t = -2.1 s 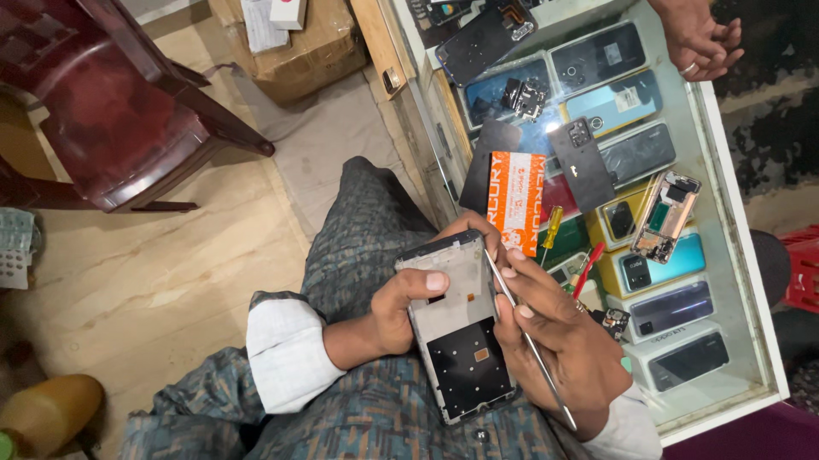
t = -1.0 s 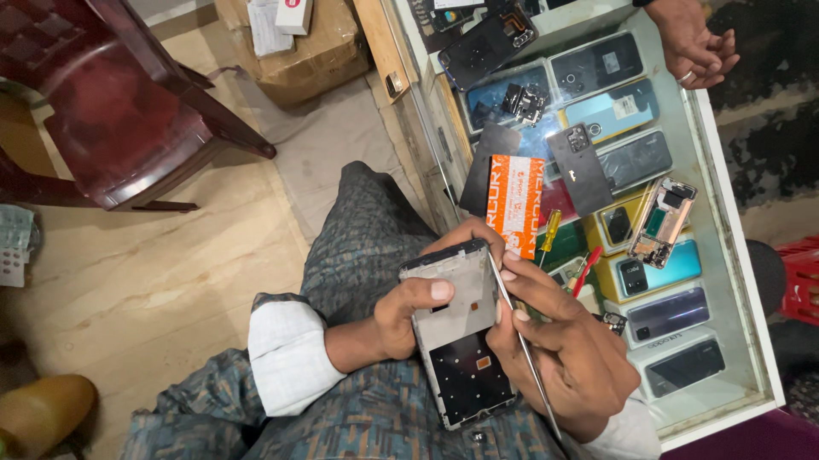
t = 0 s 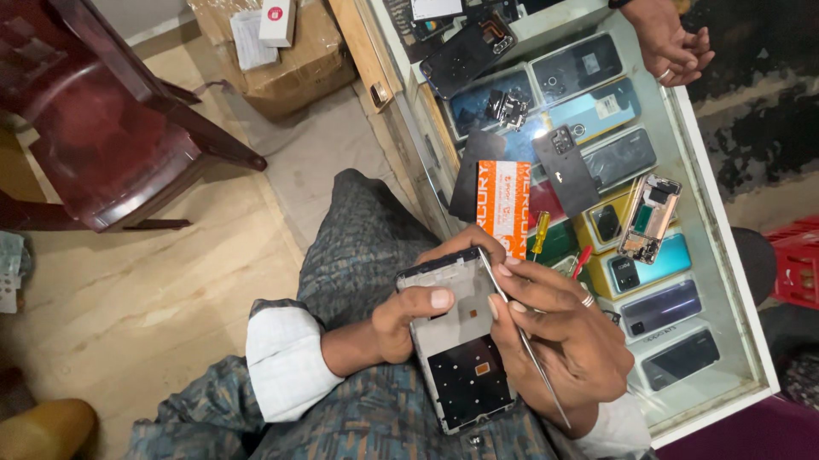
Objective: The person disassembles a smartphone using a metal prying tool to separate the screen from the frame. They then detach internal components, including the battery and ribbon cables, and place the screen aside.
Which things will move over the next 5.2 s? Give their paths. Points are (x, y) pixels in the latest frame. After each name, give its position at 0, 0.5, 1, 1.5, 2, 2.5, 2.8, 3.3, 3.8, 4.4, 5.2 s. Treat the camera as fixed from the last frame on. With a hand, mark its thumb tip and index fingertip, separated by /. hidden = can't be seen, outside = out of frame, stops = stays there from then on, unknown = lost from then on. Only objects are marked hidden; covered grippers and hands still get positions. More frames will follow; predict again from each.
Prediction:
grey and black smartphone frame: (458, 340) (457, 338) (461, 345) (467, 346) (465, 353) (472, 357) (469, 355) (470, 357) (473, 351) (470, 348) (473, 323)
thin metal prying tool: (523, 336) (525, 334) (519, 342) (558, 321) (571, 309) (572, 310) (578, 307) (568, 312) (556, 308) (523, 294) (531, 270)
left hand: (442, 303)/(495, 268) (440, 297)/(495, 271) (446, 299)/(504, 283) (458, 302)/(512, 257) (453, 312)/(515, 261) (466, 307)/(527, 295) (462, 302)/(526, 283) (463, 299)/(524, 310) (468, 300)/(517, 314) (471, 306)/(516, 314) (472, 276)/(505, 289)
right hand: (495, 289)/(519, 306) (493, 284)/(520, 305) (492, 292)/(513, 306) (499, 281)/(521, 286) (515, 285)/(539, 280) (517, 298)/(542, 284) (525, 293)/(549, 282) (513, 300)/(530, 288) (491, 289)/(516, 285) (474, 285)/(495, 277) (482, 249)/(504, 249)

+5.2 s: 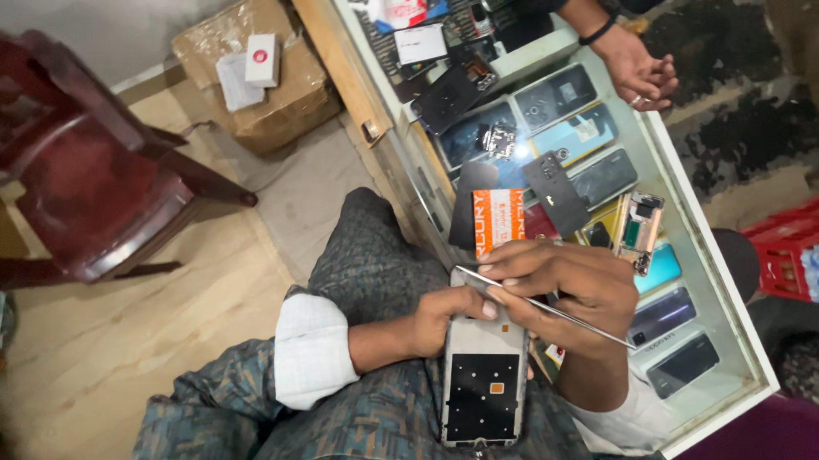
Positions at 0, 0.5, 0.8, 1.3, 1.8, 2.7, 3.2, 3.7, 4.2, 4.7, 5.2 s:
grey and black smartphone frame: (486, 354) (451, 315) (428, 282) (338, 241) (294, 239) (515, 284) (558, 305) (562, 361) (542, 369) (534, 380) (524, 374)
thin metal prying tool: (545, 307) (602, 298) (575, 306) hidden hidden hidden hidden hidden hidden hidden hidden
left hand: (481, 307)/(513, 317) (445, 259)/(495, 261) (425, 223)/(466, 224) (333, 178)/(388, 185) (286, 181)/(346, 189) (521, 308)/(531, 263) (573, 337)/(572, 310) (562, 390)/(563, 373) (537, 395)/(541, 377) (526, 401)/(537, 385) (515, 388)/(537, 376)
right hand: (496, 289)/(518, 287) (567, 288)/(577, 275) (613, 301)/(575, 300) (447, 235)/(435, 254) (380, 285)/(368, 296) (530, 330)/(518, 334) (600, 326)/(591, 315) (629, 318)/(623, 313) (615, 323)/(620, 311) (611, 329)/(615, 321) (605, 330)/(610, 327)

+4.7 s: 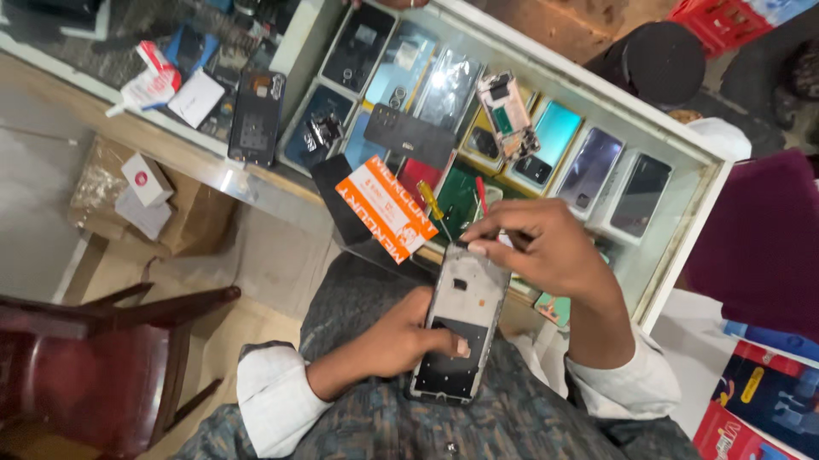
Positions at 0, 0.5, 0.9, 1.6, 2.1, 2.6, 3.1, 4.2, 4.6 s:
grey and black smartphone frame: (462, 323) (457, 320) (463, 311) (481, 360) (407, 292) (351, 287) (275, 254) (369, 276) (336, 258)
thin metal prying tool: hidden hidden hidden (613, 276) (572, 268) (449, 241) (325, 213) hidden hidden
left hand: (460, 348)/(471, 324) (453, 339)/(473, 313) (469, 331)/(482, 296) (484, 387)/(518, 319) (418, 311)/(423, 268) (377, 310)/(377, 279) (286, 279)/(294, 262) (403, 303)/(400, 274) (364, 284)/(365, 254)
right hand: (475, 245)/(477, 235) (475, 247)/(484, 239) (591, 201)/(583, 206) (571, 267)/(571, 269) (568, 258)/(568, 244) (440, 252)/(434, 246) (292, 196)/(303, 190) (495, 279)/(485, 293) (429, 292)/(434, 307)

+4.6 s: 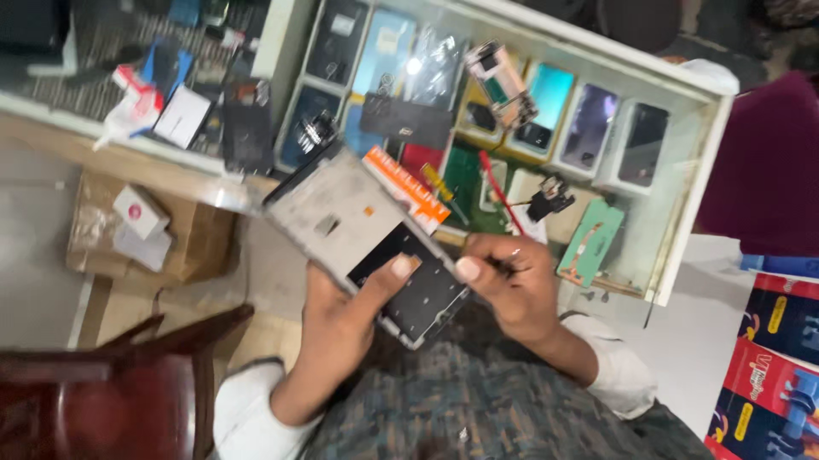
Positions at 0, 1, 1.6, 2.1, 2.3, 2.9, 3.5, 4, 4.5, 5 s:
grey and black smartphone frame: (367, 243) (274, 275) (302, 266) (370, 225) (390, 215) (418, 243) (371, 263) (361, 266) (364, 262) (371, 262)
thin metal prying tool: hidden hidden hidden hidden hidden (581, 255) (503, 267) (496, 275) (511, 281) (520, 273)
left hand: (401, 263)/(394, 235) (306, 277)/(292, 248) (330, 272)/(327, 253) (394, 239)/(391, 225) (414, 232)/(417, 219) (438, 266)/(441, 236) (395, 274)/(401, 259) (389, 280)/(391, 265) (397, 281)/(397, 268) (413, 285)/(411, 264)
right hand: (464, 262)/(471, 278) (386, 228)/(405, 185) (407, 208)/(425, 188) (573, 214)/(517, 198) outside/(755, 415) (625, 268)/(561, 229) (464, 282)/(472, 266) (468, 293)/(473, 281) (476, 296)/(486, 286) (484, 296)/(494, 280)

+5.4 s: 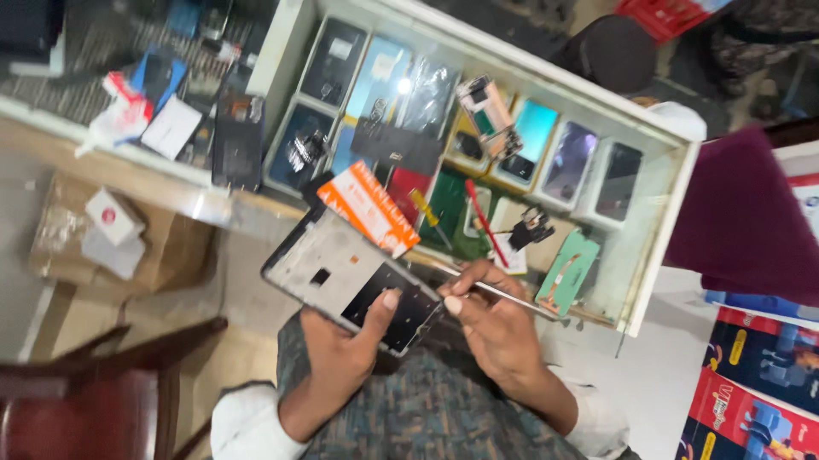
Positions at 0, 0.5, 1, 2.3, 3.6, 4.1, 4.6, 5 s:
grey and black smartphone frame: (353, 281) (366, 265) (374, 258) (332, 283) (385, 253) (397, 264) (444, 322) (433, 351)
thin metal prying tool: (499, 293) (508, 282) (502, 278) (728, 136) (503, 270) (530, 272) (505, 253) (485, 237)
left hand: (390, 295)/(381, 278) (401, 282)/(384, 260) (406, 273)/(389, 246) (366, 294)/(357, 275) (414, 274)/(410, 256) (427, 283)/(413, 255) (436, 379)/(443, 308) (421, 287)/(456, 277)
right hand: (452, 303)/(464, 291) (451, 285)/(460, 274) (459, 288)/(471, 276) (778, 142)/(745, 98) (481, 282)/(463, 271) (507, 296)/(486, 270) (514, 294)/(501, 280) (484, 285)/(477, 283)

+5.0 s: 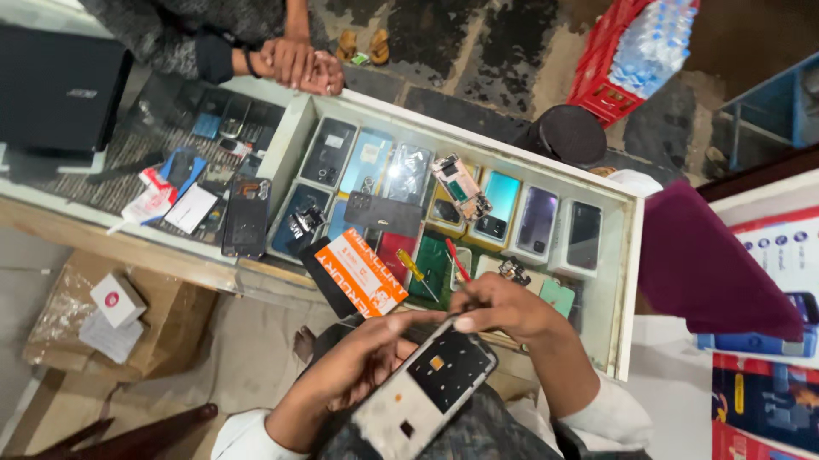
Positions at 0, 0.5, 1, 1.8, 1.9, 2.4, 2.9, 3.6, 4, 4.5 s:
grey and black smartphone frame: (424, 391) (398, 371) (408, 355) (417, 361) (417, 367) (413, 395) (417, 404) (418, 410) (422, 404) (419, 400)
thin metal prying tool: (461, 282) (437, 266) (476, 290) (481, 296) (477, 298) (504, 296) (495, 339) (505, 347) (497, 346) (552, 362)
left hand: (407, 327)/(439, 320) (404, 334)/(414, 312) (402, 326)/(409, 307) (409, 329)/(418, 312) (412, 326)/(421, 316) (407, 338)/(423, 317) (407, 353)/(424, 329) (409, 359)/(425, 333) (413, 358)/(429, 330) (412, 360)/(433, 324)
right hand: (464, 326)/(460, 327) (447, 276)/(425, 289) (450, 309)/(451, 314) (456, 317)/(458, 320) (453, 318)/(456, 321) (490, 292)/(484, 326) (478, 341)/(484, 327) (463, 332)/(465, 327) (461, 330)/(468, 327) (520, 347)/(531, 339)

